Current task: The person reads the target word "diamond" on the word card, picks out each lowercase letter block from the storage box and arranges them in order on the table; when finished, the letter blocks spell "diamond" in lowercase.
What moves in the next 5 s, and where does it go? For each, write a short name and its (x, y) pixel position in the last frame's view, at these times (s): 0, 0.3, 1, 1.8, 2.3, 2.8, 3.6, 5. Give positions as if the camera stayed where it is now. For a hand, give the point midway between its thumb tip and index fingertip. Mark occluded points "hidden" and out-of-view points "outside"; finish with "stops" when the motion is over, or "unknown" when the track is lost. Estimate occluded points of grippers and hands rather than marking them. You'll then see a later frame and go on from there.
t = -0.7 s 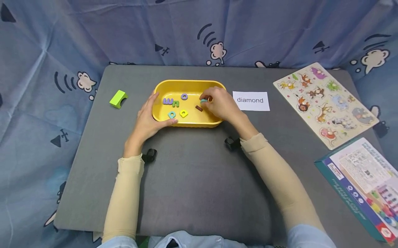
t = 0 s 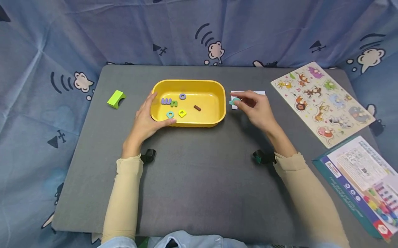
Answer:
teal letter d: (234, 101) (242, 105) (237, 119) (237, 120) stops
dark red letter i: (197, 107) (197, 107) (197, 107) (197, 107) (197, 107) (197, 107) (196, 106) (211, 98)
right hand: (239, 98) (244, 105) (242, 119) (243, 121) (240, 121) (228, 103) (201, 106) (215, 100)

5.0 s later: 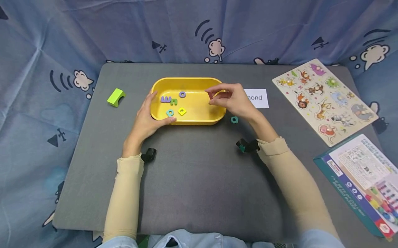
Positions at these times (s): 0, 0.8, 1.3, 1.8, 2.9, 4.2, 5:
dark red letter i: (211, 96) (251, 98) (245, 114) (241, 118) stops
right hand: (215, 98) (256, 99) (251, 114) (248, 119) (238, 94) (188, 112) (188, 108)

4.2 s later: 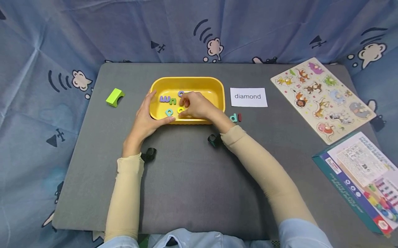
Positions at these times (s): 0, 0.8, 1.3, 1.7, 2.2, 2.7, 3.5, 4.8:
yellow letter a: (181, 110) (181, 105) (201, 98) (226, 99) (247, 110) (247, 117) stops
right hand: (187, 111) (186, 108) (205, 99) (231, 99) (252, 111) (253, 117) (252, 117) (186, 99)

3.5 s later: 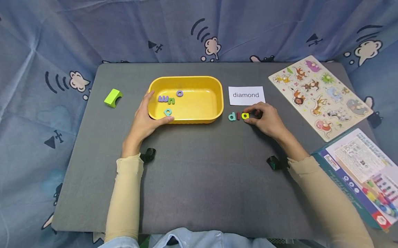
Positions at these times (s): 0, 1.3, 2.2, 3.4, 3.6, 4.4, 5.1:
purple letter m: (163, 99) (163, 99) (163, 99) (167, 95) (175, 94) (233, 92) (256, 102)
right hand: (251, 116) (184, 98) (169, 99) (171, 98) (178, 98) (233, 94) (256, 100)

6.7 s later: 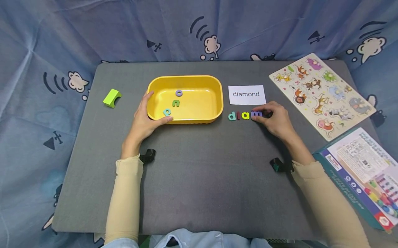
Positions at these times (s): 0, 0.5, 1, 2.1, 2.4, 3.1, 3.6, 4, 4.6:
purple letter o: (179, 93) (179, 93) (179, 93) (179, 93) (181, 95) (185, 96) (195, 89) (221, 81) (249, 87)
right hand: (259, 114) (257, 108) (220, 95) (184, 95) (185, 96) (189, 97) (199, 90) (225, 82) (253, 87)

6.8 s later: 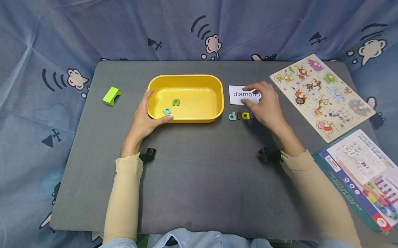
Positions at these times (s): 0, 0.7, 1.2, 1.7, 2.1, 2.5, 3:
green letter n: (176, 102) (176, 102) (176, 102) (177, 103) (179, 98) (190, 99) (217, 95)
right hand: (249, 96) (191, 98) (182, 103) (181, 105) (183, 101) (195, 101) (221, 97)

